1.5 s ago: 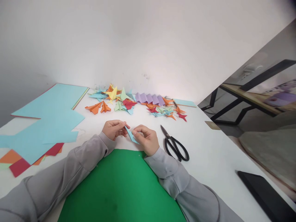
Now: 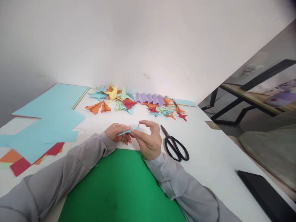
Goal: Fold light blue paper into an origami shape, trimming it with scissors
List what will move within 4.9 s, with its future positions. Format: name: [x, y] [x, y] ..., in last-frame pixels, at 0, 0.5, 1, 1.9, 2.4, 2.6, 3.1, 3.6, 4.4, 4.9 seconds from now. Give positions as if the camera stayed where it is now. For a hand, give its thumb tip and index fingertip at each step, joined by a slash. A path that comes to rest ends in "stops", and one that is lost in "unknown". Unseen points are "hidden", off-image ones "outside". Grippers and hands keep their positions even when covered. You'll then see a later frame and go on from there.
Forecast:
small light blue origami piece: [129, 131] [129, 127] [131, 127] [129, 126] [130, 127] [131, 128] [130, 129] [126, 125] [120, 119] [120, 119]
black scissors: [173, 143] [173, 143] [173, 143] [173, 143] [173, 143] [173, 143] [173, 143] [173, 143] [168, 142] [146, 144]
left hand: [132, 127]/[132, 134] [132, 126]/[129, 131] [133, 129]/[130, 130] [133, 131]/[133, 124] [133, 131]/[134, 123] [133, 133]/[134, 128] [129, 132]/[133, 123] [127, 129]/[130, 120] [121, 123]/[123, 113] [121, 123]/[123, 113]
right hand: [136, 132]/[131, 132] [132, 129]/[134, 131] [136, 127]/[135, 133] [134, 132]/[132, 126] [136, 131]/[132, 128] [135, 132]/[132, 128] [136, 134]/[133, 133] [139, 130]/[137, 128] [168, 145]/[170, 140] [152, 146]/[144, 135]

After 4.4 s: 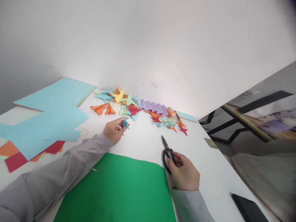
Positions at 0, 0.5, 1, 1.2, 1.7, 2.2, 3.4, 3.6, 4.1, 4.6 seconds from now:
small light blue origami piece: [125, 124] [125, 124] [127, 126] [127, 127] [131, 131] [132, 133] stops
black scissors: [168, 154] [153, 158] [146, 159] [146, 162] stops
left hand: [125, 129]/[129, 118] [126, 129]/[128, 118] [126, 129]/[130, 120] [126, 129]/[131, 121] [128, 133]/[136, 125] [129, 134]/[138, 128] stops
right hand: [168, 157]/[170, 152] [158, 160]/[149, 146] [157, 151]/[134, 147] [156, 157]/[134, 149] [147, 157]/[133, 151] [144, 157]/[133, 152] [140, 158]/[132, 154] [140, 158]/[132, 154] [140, 158]/[132, 155] [140, 158]/[131, 157]

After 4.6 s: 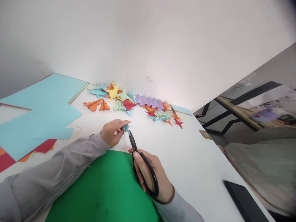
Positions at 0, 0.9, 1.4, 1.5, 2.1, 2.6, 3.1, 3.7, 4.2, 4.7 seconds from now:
left hand: [123, 129]/[132, 123] [123, 129]/[132, 123] [124, 127]/[129, 120] [125, 128]/[129, 121] [128, 135]/[129, 127] [128, 135]/[131, 126] [127, 132]/[132, 128] stops
right hand: [134, 152]/[126, 152] [134, 152]/[129, 160] [137, 153]/[128, 151] [139, 153]/[127, 152] [138, 152]/[127, 152] [137, 152]/[126, 153] [135, 153]/[126, 156] [133, 155]/[126, 156] [133, 154]/[126, 157] [133, 154]/[127, 159]

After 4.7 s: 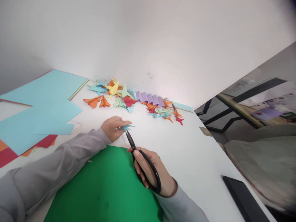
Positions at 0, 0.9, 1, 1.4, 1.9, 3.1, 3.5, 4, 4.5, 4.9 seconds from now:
small light blue origami piece: [125, 127] [125, 127] [125, 127] [125, 127] [125, 127] [124, 122] [122, 121] [125, 125] stops
black scissors: [138, 155] [138, 154] [138, 154] [138, 154] [138, 155] [151, 151] [160, 138] [165, 143] stops
left hand: [127, 127]/[132, 123] [127, 126]/[132, 123] [127, 126]/[132, 123] [126, 126]/[132, 123] [126, 127]/[132, 123] [125, 124]/[128, 117] [129, 125]/[128, 117] [133, 129]/[132, 123] [132, 127]/[133, 123] [133, 131]/[132, 123]
right hand: [133, 149]/[127, 154] [133, 149]/[133, 163] [133, 149]/[133, 164] [133, 149]/[134, 166] [133, 150]/[134, 165] [143, 142]/[145, 136] [161, 141]/[162, 134] [142, 135]/[141, 131] [132, 127]/[130, 125] [132, 129]/[131, 127]

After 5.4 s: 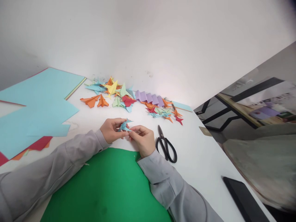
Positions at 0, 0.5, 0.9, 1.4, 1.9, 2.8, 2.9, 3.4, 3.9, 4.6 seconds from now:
left hand: [131, 135]/[131, 124] [130, 135]/[130, 118] [130, 132]/[129, 118] [131, 130]/[128, 118] [131, 129]/[127, 120] stops

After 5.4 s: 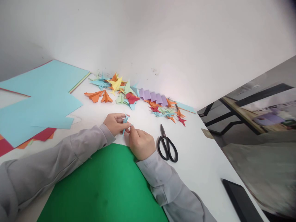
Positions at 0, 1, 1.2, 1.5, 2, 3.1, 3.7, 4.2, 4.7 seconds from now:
right hand: [132, 131]/[129, 127] [133, 125]/[130, 128] stops

